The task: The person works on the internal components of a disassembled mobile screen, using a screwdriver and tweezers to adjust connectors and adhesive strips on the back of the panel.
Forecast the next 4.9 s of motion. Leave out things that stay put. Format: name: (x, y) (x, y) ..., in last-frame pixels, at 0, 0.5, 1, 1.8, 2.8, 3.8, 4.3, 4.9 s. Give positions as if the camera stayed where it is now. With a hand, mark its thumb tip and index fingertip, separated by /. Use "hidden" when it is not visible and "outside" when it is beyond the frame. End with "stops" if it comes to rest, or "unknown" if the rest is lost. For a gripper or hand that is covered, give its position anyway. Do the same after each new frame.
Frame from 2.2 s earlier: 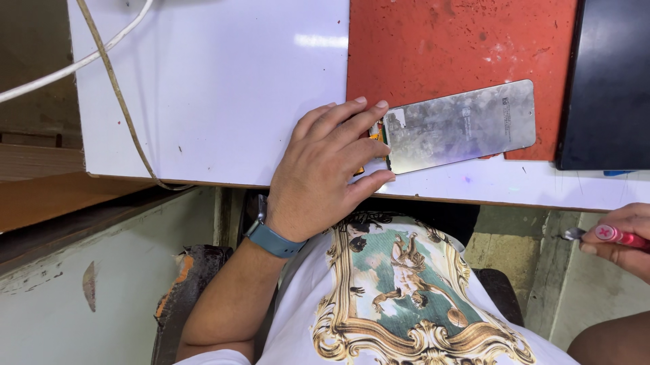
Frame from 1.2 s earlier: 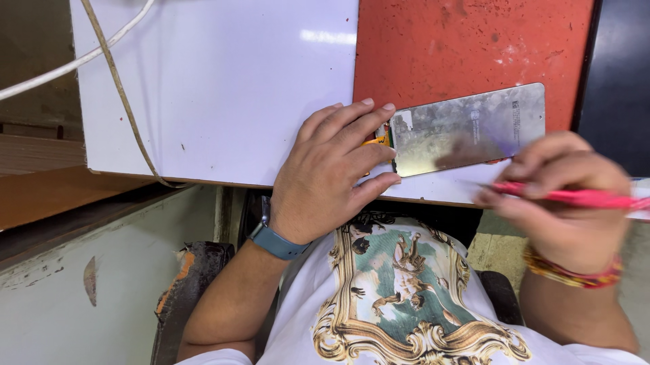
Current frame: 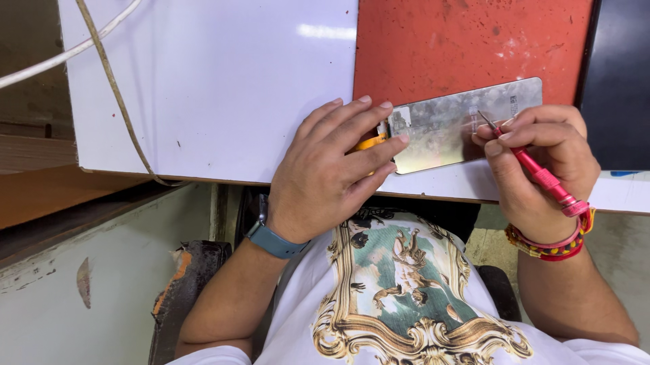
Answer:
silver phone screen panel with flex cable: (463, 125) (461, 127) (463, 118) (457, 112) (457, 113) (454, 125) stops
red precision screwdriver: (538, 171) (525, 184) (449, 186) (448, 180) (446, 183) (531, 177) hidden hidden
black tablet: (621, 81) (621, 81) (621, 81) (621, 81) (621, 81) (621, 81) (621, 81) (630, 70)
left hand: (392, 170)/(403, 138) (375, 187)/(368, 118) (397, 219)/(384, 120) (383, 175)/(383, 149) (384, 174)/(385, 144) (387, 164)/(390, 138) stops
right hand: (493, 143)/(511, 142) (490, 137)/(488, 137) (406, 179)/(424, 136) (416, 140)/(426, 138) (413, 143)/(424, 136) (490, 138)/(491, 117) unknown

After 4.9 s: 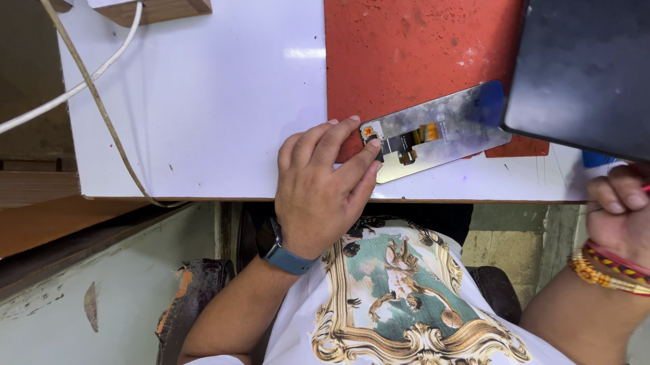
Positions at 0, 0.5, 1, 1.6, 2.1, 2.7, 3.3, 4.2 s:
silver phone screen panel with flex cable: (436, 132) (446, 130) (458, 128) (447, 132) (482, 128) (493, 114) stops
red precision screwdriver: hidden (584, 214) (463, 203) (385, 198) (397, 188) (431, 191) (568, 184) (476, 204)
black tablet: (589, 69) (472, 104) (327, 108) (296, 98) (298, 90) (290, 84) stops
left hand: (374, 169)/(375, 146) (372, 185)/(371, 154) (391, 201)/(392, 183) (399, 220)/(407, 180) (432, 242)/(437, 216) (447, 233)/(461, 193) (429, 212)/(425, 146) (434, 208)/(431, 142)
right hand: outside/(649, 186) (573, 199)/(535, 188) (426, 206)/(399, 196) (378, 231)/(358, 164) (398, 213)/(374, 148) (436, 221)/(421, 151) (609, 166)/(562, 191) (461, 184)/(444, 158)

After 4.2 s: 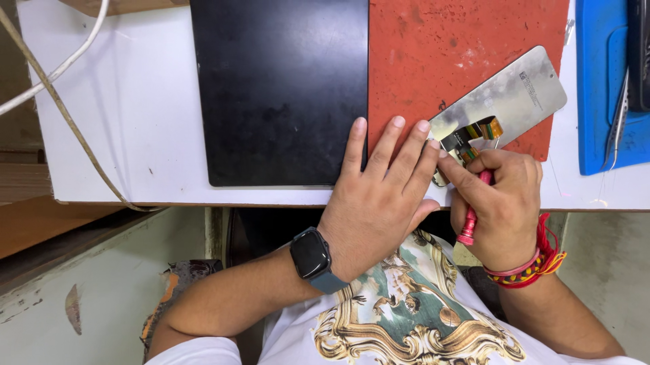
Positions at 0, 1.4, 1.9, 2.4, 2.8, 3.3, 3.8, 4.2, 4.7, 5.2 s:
silver phone screen panel with flex cable: (494, 113) (488, 117) (486, 117) (494, 119) (452, 110) (451, 103) (450, 101) stops
red precision screwdriver: (474, 206) (550, 234) (512, 224) (582, 172) (525, 151) (527, 97) stops
curved metal tweezers: (617, 119) (617, 119) (617, 119) (617, 119) (617, 119) (617, 119) (608, 107) (629, 175) (546, 226) (525, 221)
left hand: (432, 211)/(431, 143) (421, 198)/(418, 167) (422, 197)/(419, 173) (430, 201)/(428, 171) (436, 233)/(444, 214) (464, 218)/(469, 157) (469, 213)/(479, 151) (471, 219)/(476, 149) stops
right hand: (459, 185)/(443, 159) (596, 246)/(543, 209) (473, 192)/(480, 186) (553, 138)/(563, 133) (495, 142)/(498, 114) (589, 122)/(610, 104) (596, 132)/(617, 119) (627, 182)/(615, 174) (504, 214)/(544, 223) (482, 210)/(517, 217)

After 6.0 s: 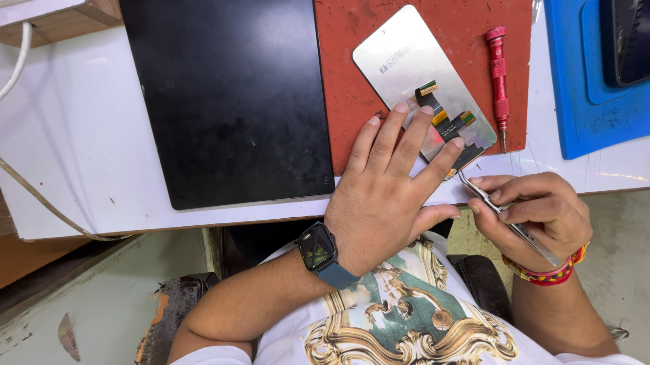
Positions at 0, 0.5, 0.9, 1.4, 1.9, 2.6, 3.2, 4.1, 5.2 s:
curved metal tweezers: (509, 220) (510, 219) (530, 208) (523, 208) (590, 216) (539, 171) (516, 147) (536, 168) (584, 144)
left hand: (457, 215)/(457, 141) (456, 217)/(458, 140) (458, 217)/(458, 142) (459, 217)/(457, 141) (461, 212)/(451, 145) (469, 193)/(462, 122) (462, 188)/(454, 133) (464, 127)/(481, 76) (460, 131)/(470, 111)
right hand: (472, 203)/(508, 211) (472, 199)/(508, 207) (499, 178)/(533, 196) (496, 176)/(529, 192) (617, 197)/(589, 179) (499, 151)/(535, 151) (477, 145)/(509, 145) (478, 148)/(512, 151) (598, 105)/(585, 122)

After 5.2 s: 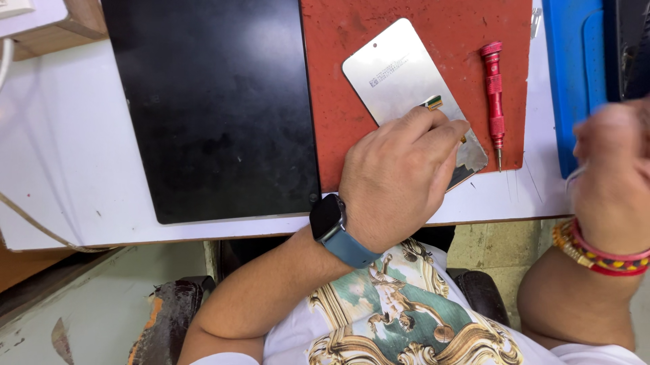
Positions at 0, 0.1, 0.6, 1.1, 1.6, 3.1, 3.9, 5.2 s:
silver phone screen panel with flex cable: (412, 99) (411, 98) (408, 101) (405, 99) (398, 100) (402, 115) (400, 124) (413, 96)
curved metal tweezers: (579, 171) (597, 169) (523, 197) (516, 201) (519, 206) (513, 196) (500, 198) (532, 205)
left hand: (453, 149)/(463, 128) (452, 149)/(463, 129) (449, 148)/(460, 123) (446, 147)/(453, 127) (440, 145)/(444, 122) (458, 177)/(442, 142) (459, 185)/(432, 175) (400, 171)/(415, 147)
right hand: (600, 120)/(587, 137) (624, 137)/(593, 156) (484, 173)/(522, 178) (475, 178)/(512, 182) (481, 186)/(518, 191) (484, 197)/(508, 193) (476, 203)/(502, 194) (519, 208)/(546, 187)

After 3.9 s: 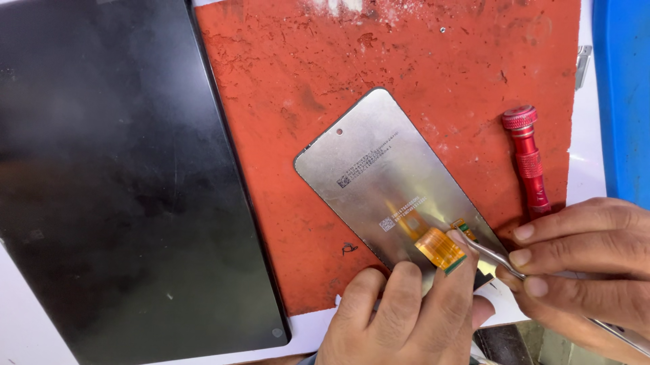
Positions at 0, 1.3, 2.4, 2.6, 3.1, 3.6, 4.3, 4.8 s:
silver phone screen panel with flex cable: (398, 194) (415, 178) (399, 178) (398, 175) (391, 175) (402, 180) stops
curved metal tweezers: (538, 285) (579, 284) (548, 284) (549, 280) (542, 274) (547, 271) (545, 268) (548, 264)
left hand: (486, 296)/(446, 273) (403, 293)/(422, 261) (407, 288)/(420, 248) (409, 285)/(418, 246) (405, 286)/(417, 240) (412, 308)/(432, 247) (417, 307)/(434, 243) (414, 304)/(433, 241)
right hand: (504, 281)/(542, 286) (559, 279)/(601, 268) (497, 273)/(504, 264) (496, 272)/(504, 262) (495, 269)/(500, 259) (497, 264)/(516, 256) (496, 261)/(515, 259) (497, 255)/(515, 254)

